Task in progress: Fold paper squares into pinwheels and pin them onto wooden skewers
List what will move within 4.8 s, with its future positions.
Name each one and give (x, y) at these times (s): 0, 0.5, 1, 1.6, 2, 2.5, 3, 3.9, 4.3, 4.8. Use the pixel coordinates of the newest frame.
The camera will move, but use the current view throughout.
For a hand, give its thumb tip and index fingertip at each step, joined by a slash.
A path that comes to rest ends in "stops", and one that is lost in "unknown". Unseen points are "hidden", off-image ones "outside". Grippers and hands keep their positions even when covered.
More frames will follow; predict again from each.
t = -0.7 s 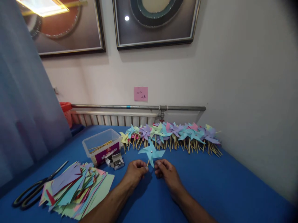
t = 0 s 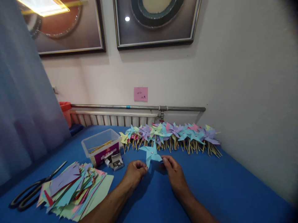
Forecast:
right hand: (163, 157)/(160, 159) (162, 157)/(161, 160) (166, 157)/(163, 151) (164, 156)/(164, 162) (162, 158)/(164, 166) (161, 158)/(163, 167) (159, 159)/(157, 164) (157, 160)/(157, 166) (156, 161)/(156, 165) (157, 160)/(159, 165)

